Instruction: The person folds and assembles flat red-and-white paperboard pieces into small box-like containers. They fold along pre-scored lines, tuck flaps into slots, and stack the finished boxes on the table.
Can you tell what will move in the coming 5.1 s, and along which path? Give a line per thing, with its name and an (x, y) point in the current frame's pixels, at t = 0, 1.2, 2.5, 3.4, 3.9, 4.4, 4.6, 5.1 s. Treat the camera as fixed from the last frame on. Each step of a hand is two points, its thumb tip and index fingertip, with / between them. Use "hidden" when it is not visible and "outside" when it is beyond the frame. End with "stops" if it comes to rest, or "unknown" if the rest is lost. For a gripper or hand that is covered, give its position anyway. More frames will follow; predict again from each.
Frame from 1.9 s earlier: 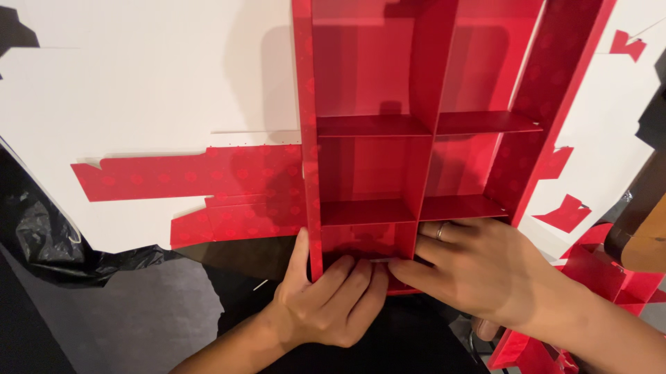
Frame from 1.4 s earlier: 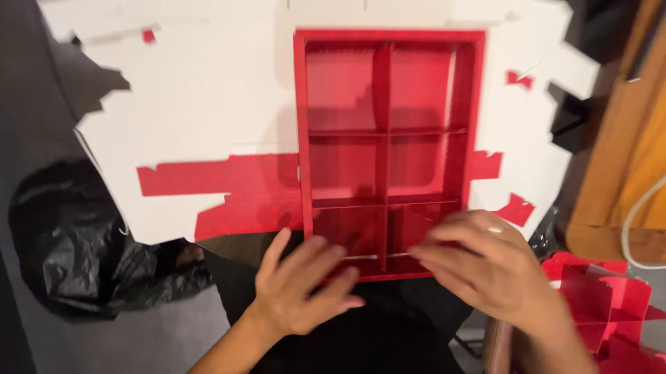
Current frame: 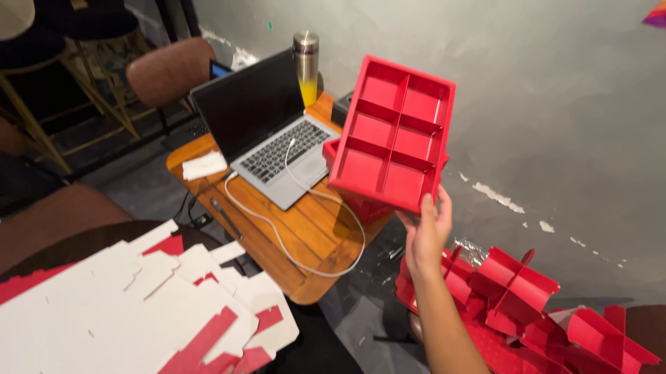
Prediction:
red-and-white die-cut paperboard sheet: (109, 332) outside (150, 371) (139, 372) outside outside outside outside
left hand: (252, 340)/(241, 321) outside outside outside outside outside outside outside
right hand: (429, 199)/(432, 188) outside/(159, 356) (208, 366)/(187, 342) outside outside outside outside outside

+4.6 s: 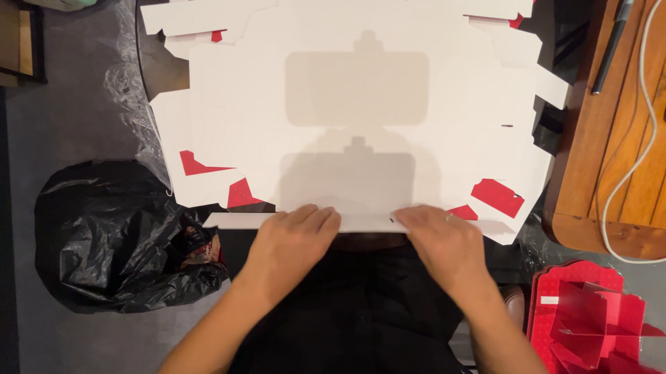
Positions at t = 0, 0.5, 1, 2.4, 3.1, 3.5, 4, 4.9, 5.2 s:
red-and-white die-cut paperboard sheet: (360, 114) (358, 112) (362, 112) (351, 97) (367, 97) (361, 115) (361, 108) (358, 107) (347, 111)
left hand: (322, 234)/(328, 217) (321, 234)/(328, 217) (318, 206)/(324, 195) (329, 242)/(323, 194) (339, 192)/(344, 139) (321, 237)/(331, 221) (319, 233)/(327, 219) (336, 236)/(340, 205) (339, 243)/(337, 219)
right hand: (408, 225)/(401, 213) (414, 232)/(401, 219) (410, 208)/(407, 195) (352, 245)/(372, 194) (416, 193)/(442, 140) (414, 231)/(407, 223) (420, 230)/(413, 217) (354, 236)/(355, 207) (340, 249)/(353, 218)

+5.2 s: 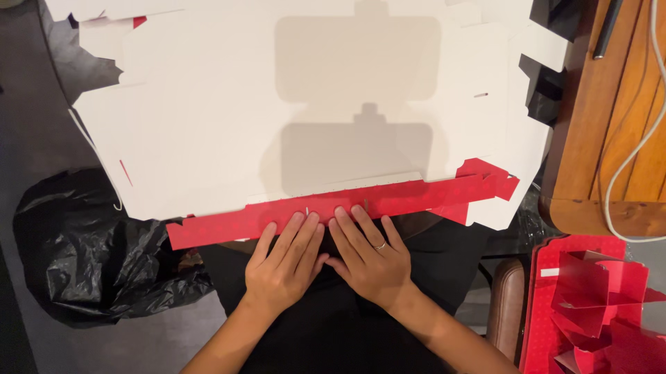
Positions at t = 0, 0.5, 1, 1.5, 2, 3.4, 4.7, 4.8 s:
left hand: (323, 247)/(318, 222) (321, 255)/(321, 235) (296, 254)/(295, 238) (308, 245)/(294, 206) (312, 223)/(310, 197) (310, 206)/(299, 219) (317, 201)/(315, 181) (288, 201)/(295, 180)
right hand: (325, 253)/(335, 218) (326, 258)/(334, 231) (373, 243)/(379, 216) (398, 230)/(415, 195) (379, 207)/(381, 177) (364, 209)/(380, 185) (366, 197)/(381, 178) (366, 197)/(381, 178)

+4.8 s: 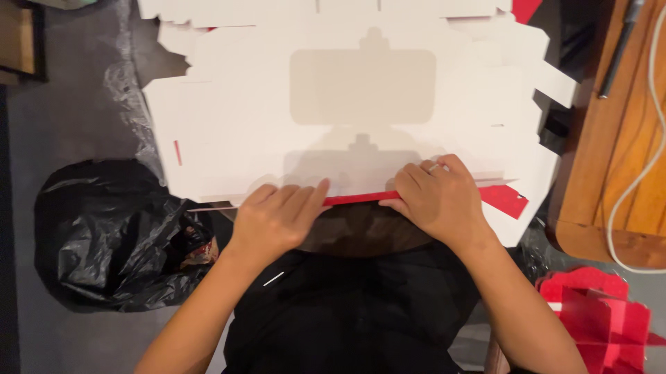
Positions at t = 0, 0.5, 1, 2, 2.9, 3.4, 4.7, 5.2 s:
red-and-white die-cut paperboard sheet: (349, 111) (349, 113) (342, 114) (343, 110) (346, 104) (347, 106) (367, 122) (394, 115)
left hand: (312, 198)/(322, 179) (309, 207)/(301, 192) (335, 209)/(341, 202) (340, 202)/(321, 199) (335, 195)/(332, 190) (339, 191)/(319, 178) (335, 230)/(337, 222) (325, 234)/(326, 200)
right hand: (383, 204)/(399, 188) (382, 203)/(399, 188) (362, 212)/(371, 201) (371, 202)/(388, 193) (364, 197)/(370, 190) (389, 194)/(396, 181) (405, 235)/(448, 198) (462, 191)/(502, 147)

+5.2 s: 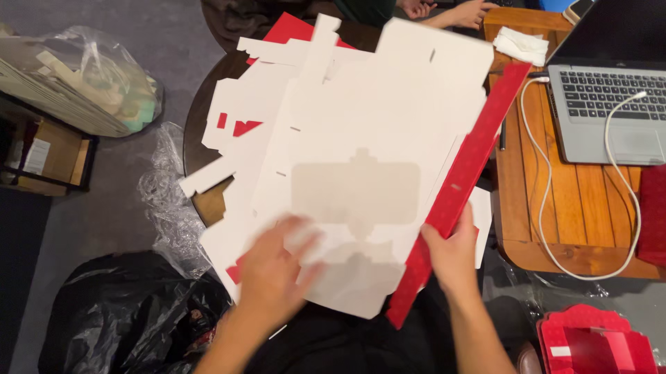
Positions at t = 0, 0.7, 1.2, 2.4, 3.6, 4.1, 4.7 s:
red-and-white die-cut paperboard sheet: (364, 177) (389, 121) (458, 112) (349, 218) (357, 208) (356, 177) (354, 173)
left hand: (319, 265)/(317, 233) (286, 239)/(279, 204) (298, 224)/(274, 184) (254, 282)/(277, 248) (329, 270)/(324, 268) (343, 216)/(327, 204) (336, 216)/(309, 216)
right hand: (426, 226)/(446, 189) (474, 121)/(494, 69) (530, 120)/(562, 84) (381, 209)/(365, 182) (394, 278)/(365, 256) (401, 223)/(415, 205) (422, 219)/(449, 190)

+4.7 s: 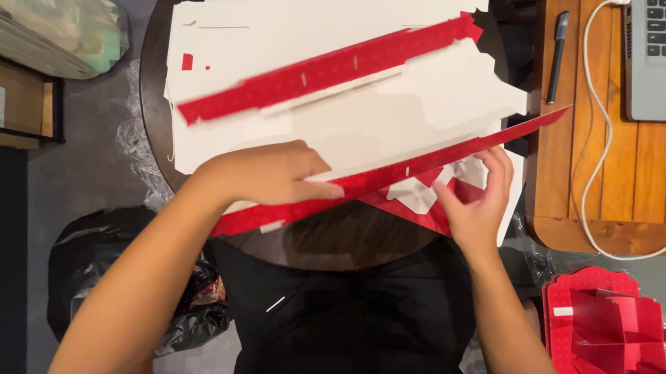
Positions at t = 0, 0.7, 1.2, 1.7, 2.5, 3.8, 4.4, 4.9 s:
red-and-white die-cut paperboard sheet: (359, 133) (346, 124) (357, 125) (370, 118) (388, 116) (355, 163) (350, 169) (356, 164)
left hand: (336, 191)/(304, 188) (306, 164)/(315, 134) (258, 189)/(213, 153) (260, 150)/(242, 152) (253, 144)/(235, 128) (328, 230)/(342, 200) (326, 277)/(322, 219) (290, 280)/(286, 231)
right hand: (436, 186)/(474, 153) (455, 179)/(498, 153) (498, 164)/(531, 144) (504, 149)/(513, 133) (486, 164)/(535, 176) (370, 219)/(357, 186) (369, 251)/(377, 190) (415, 243)/(435, 188)

